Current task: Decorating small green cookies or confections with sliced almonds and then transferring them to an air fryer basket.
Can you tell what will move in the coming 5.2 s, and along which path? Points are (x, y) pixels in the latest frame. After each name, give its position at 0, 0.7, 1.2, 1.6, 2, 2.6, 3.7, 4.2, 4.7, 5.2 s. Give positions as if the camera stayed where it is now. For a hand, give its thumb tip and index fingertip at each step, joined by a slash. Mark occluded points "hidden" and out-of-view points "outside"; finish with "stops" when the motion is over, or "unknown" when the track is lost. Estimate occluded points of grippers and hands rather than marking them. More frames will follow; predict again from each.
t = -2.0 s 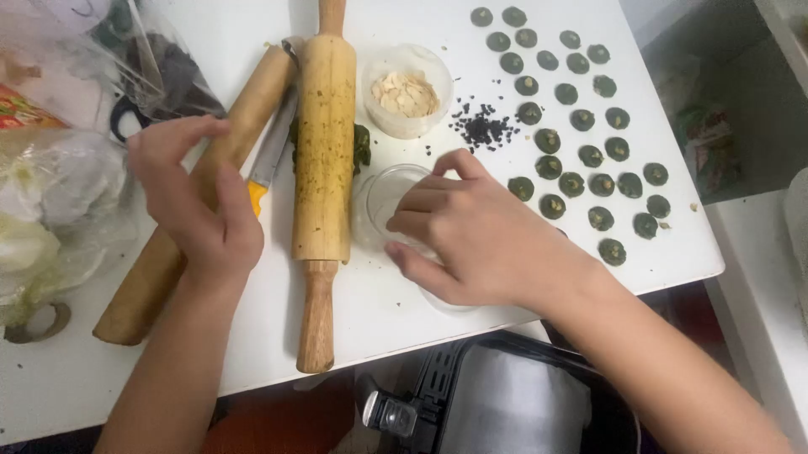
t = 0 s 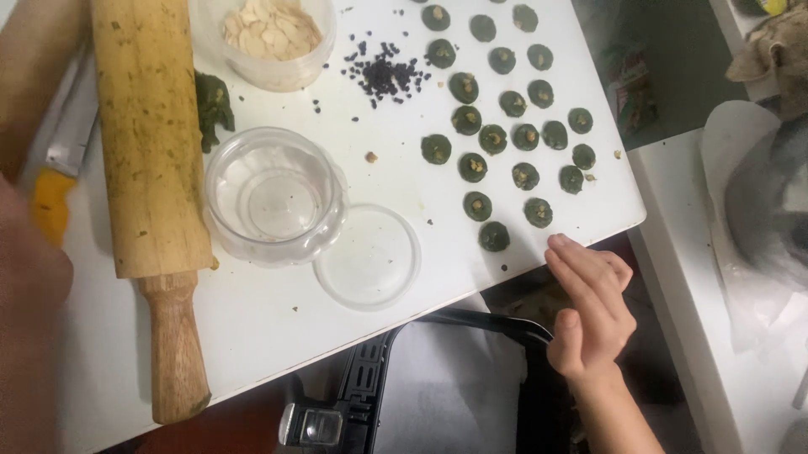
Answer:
right hand: (565, 304)/(551, 253) (592, 290)/(571, 242) (700, 245)/(666, 217) (689, 212)/(657, 184) (687, 209)/(650, 183) (682, 209)/(646, 180) (679, 206)/(639, 180) (680, 203)/(640, 174) (681, 200)/(636, 174) (671, 196)/(645, 169)

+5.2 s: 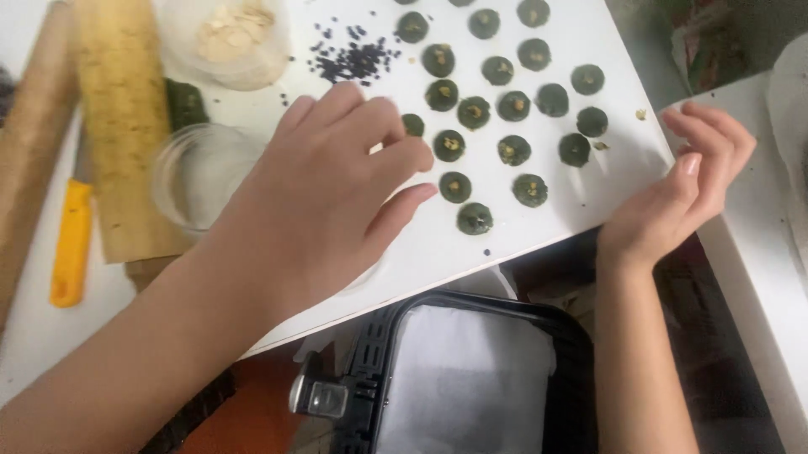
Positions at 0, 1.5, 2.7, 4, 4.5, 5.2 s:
small bunch of almond slices: hidden (241, 15) (370, 159) (337, 151) stops
left hand: (424, 198)/(410, 179) (243, 20)/outside (367, 136)/(392, 131) (426, 212)/(444, 196) (426, 227)/(449, 203) (430, 230)/(455, 206)
right hand: (686, 151)/(661, 121) (673, 138)/(652, 129) (672, 125)/(660, 120) (471, 212)/(467, 204) (489, 219)/(477, 210) (488, 215)/(476, 210)

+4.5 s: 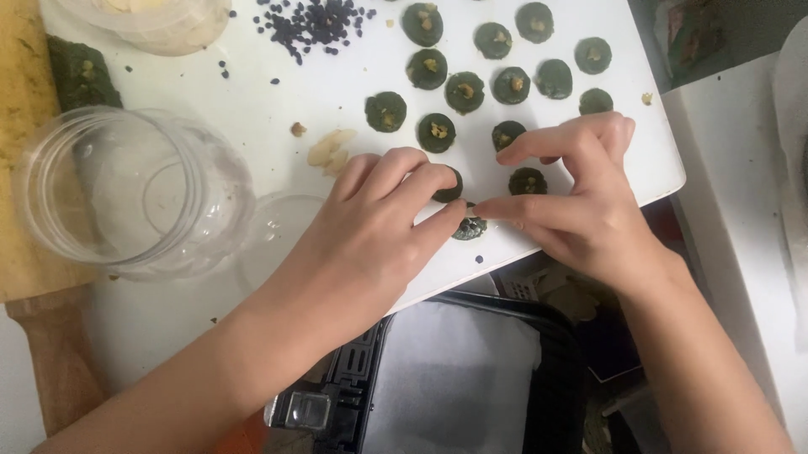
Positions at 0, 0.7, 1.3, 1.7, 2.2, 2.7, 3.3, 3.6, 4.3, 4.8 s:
pale almond slice: (472, 212) (473, 209) (470, 238) stops
pinch of almond slices: hidden hidden hidden hidden outside (314, 12) (479, 169) (482, 182) (453, 127) (451, 144)
left hand: (431, 235)/(458, 207) (436, 238)/(465, 210) outside outside outside outside (462, 160)/(479, 149) (460, 160)/(473, 151) (437, 143)/(447, 123) (435, 144)/(449, 124)
right hand: (499, 222)/(488, 213) (500, 218)/(488, 213) (583, 171)/(588, 174) (663, 170)/(652, 162) (680, 186)/(653, 179) (636, 189)/(610, 176) (487, 191)/(503, 176) (511, 200)/(521, 188) (541, 239)/(514, 220) (546, 235)/(509, 212)

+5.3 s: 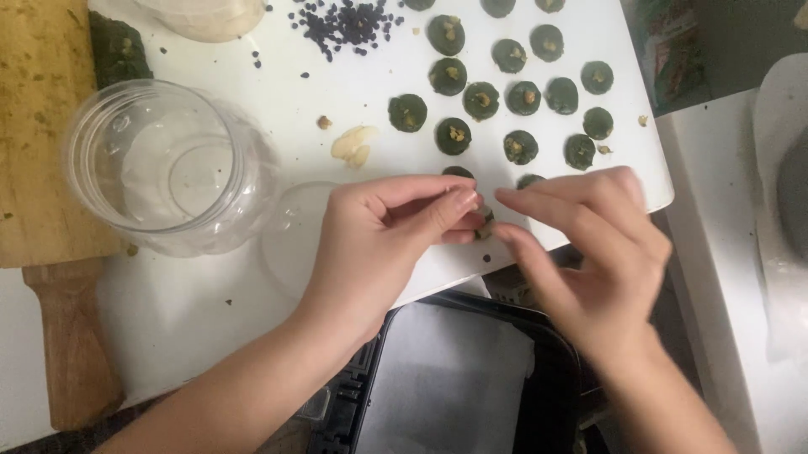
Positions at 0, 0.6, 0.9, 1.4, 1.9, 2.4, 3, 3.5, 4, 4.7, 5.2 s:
pinch of almond slices: (477, 198) (481, 197) (480, 199) (475, 197) (469, 195) (464, 193) (454, 188) (441, 177) (442, 178) (452, 192) (456, 193)
left hand: (460, 196)/(473, 184) (463, 196)/(480, 184) (460, 196)/(473, 179) (449, 185)/(457, 163) (458, 195)/(466, 176) (457, 202)/(471, 182) (444, 198)/(455, 183) (431, 186)/(438, 168) (433, 189)/(441, 170) (441, 202)/(456, 191) (441, 200)/(454, 191)
right hand: (499, 222)/(509, 193) (484, 214)/(499, 205) (488, 216)/(502, 210) (491, 243)/(490, 236) (509, 245)/(505, 231) (478, 213)/(484, 192) (490, 206)/(497, 206) (478, 245)/(489, 247) (475, 242)/(478, 237) (477, 222)/(484, 197) (461, 222)/(475, 196)

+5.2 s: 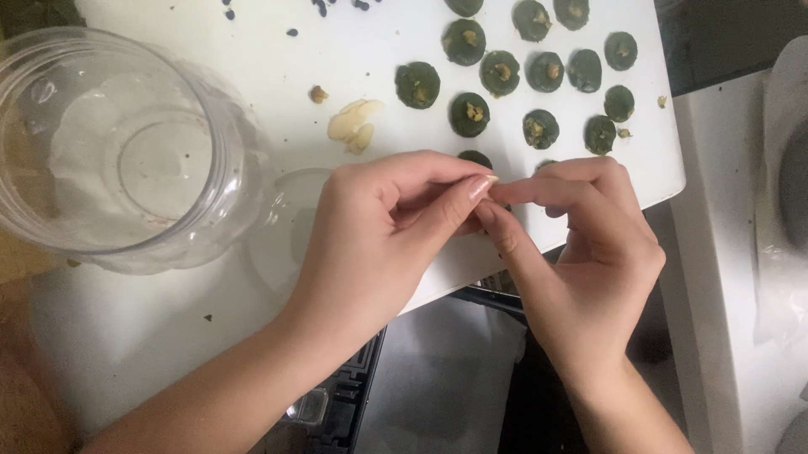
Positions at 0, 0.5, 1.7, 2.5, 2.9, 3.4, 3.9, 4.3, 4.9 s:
round green cookie: (502, 221) (502, 221) (502, 221) (502, 221) (502, 221) (502, 221) (502, 221) (502, 221) (518, 200)
pinch of almond slices: (490, 180) (501, 194) (487, 182) (485, 180) (484, 177) (482, 180) (477, 184) (501, 199) hidden
left hand: (477, 190)/(489, 178) (488, 205)/(493, 188) (489, 193)/(487, 175) (490, 187)/(490, 172) (487, 186)/(490, 173) (484, 191)/(485, 176) (480, 195)/(482, 181) (484, 219)/(494, 201) (482, 258)/(492, 243)
right hand: (487, 214)/(510, 187) (524, 196)/(536, 169) (537, 218)/(536, 196) (516, 217)/(513, 202) (524, 214)/(524, 198) (524, 213)/(524, 197) (518, 218)/(519, 203) (563, 224)/(555, 180) (546, 205)/(544, 187)

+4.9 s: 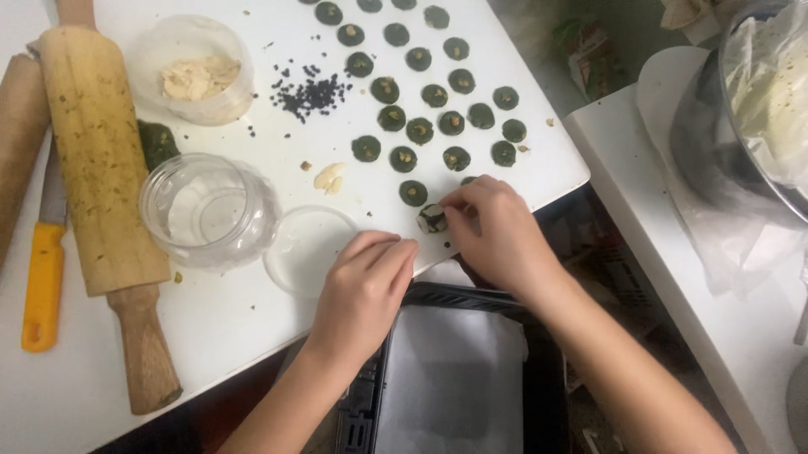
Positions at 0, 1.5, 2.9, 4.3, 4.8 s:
round green cookie: (433, 218) (412, 325) (413, 319) (408, 247) (402, 243)
left hand: (412, 257)/(413, 245) (357, 254)/(360, 245) (359, 248)/(358, 245) (314, 285)/(316, 244) (322, 291)/(306, 255)
right hand: (450, 215)/(448, 205) (418, 326)/(423, 329) (422, 317)/(423, 315) (422, 240)/(429, 237) (454, 304)/(453, 297)

